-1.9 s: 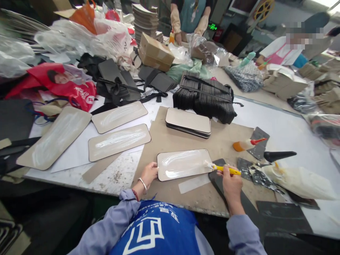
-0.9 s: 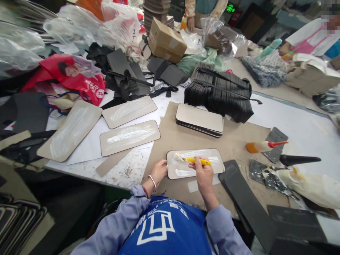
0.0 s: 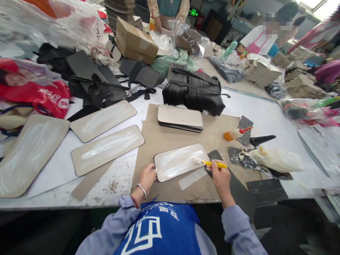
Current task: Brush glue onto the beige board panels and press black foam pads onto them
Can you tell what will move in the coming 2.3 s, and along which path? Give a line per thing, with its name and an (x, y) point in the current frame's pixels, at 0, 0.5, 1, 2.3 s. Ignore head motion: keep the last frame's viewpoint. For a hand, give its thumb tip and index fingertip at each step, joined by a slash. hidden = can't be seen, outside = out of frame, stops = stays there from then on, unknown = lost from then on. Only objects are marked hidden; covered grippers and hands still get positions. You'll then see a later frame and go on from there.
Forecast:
yellow-handled glue brush: (211, 164) (209, 153) (211, 168) (278, 139)
beige board panel: (182, 161) (181, 162) (183, 161) (249, 127)
left hand: (160, 171)/(159, 166) (161, 170)/(159, 166) (159, 171)/(160, 165) (170, 169)/(171, 168)
right hand: (214, 161)/(214, 161) (213, 151)/(214, 152) (207, 165)/(204, 166) (255, 142)/(253, 140)

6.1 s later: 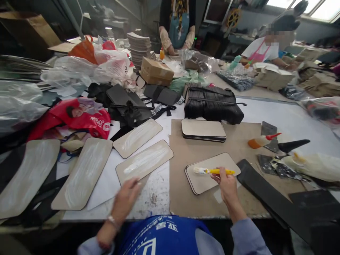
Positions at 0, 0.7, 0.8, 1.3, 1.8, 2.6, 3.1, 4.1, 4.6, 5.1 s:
yellow-handled glue brush: (214, 171) (244, 159) (246, 156) (224, 186) (215, 188) (219, 178) (230, 175) (225, 186) (227, 178) (225, 192)
beige board panel: (212, 172) (218, 171) (220, 171) (219, 172) (215, 172) (216, 172) (216, 172) (224, 171) (218, 171) hidden
left hand: (156, 186)/(158, 181) (195, 193)/(199, 188) (195, 193)/(199, 188) (196, 193)/(199, 188) (194, 193)/(197, 185) (194, 191)/(196, 188) (194, 187)/(192, 182) (205, 185)/(206, 187) (196, 183)/(196, 187) unknown
right hand: (221, 168)/(218, 169) (249, 156)/(243, 158) (249, 155)/(244, 155) (226, 188)/(222, 185) (215, 194)/(210, 188) (227, 174)/(224, 174) (231, 181)/(226, 176) (227, 191)/(222, 186) (226, 182)/(222, 177) (228, 195)/(224, 190)

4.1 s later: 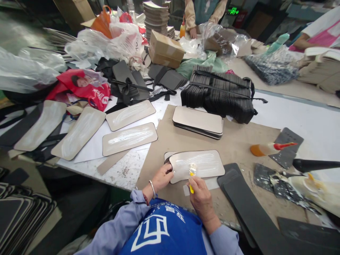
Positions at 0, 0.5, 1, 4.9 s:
yellow-handled glue brush: (192, 180) (196, 172) (185, 184) outside
beige board panel: (197, 165) (194, 165) hidden (233, 90)
left hand: (174, 174)/(174, 175) (168, 170)/(167, 173) unknown
right hand: (191, 185)/(187, 179) (194, 176)/(191, 170) (188, 188)/(185, 182) outside/(339, 188)

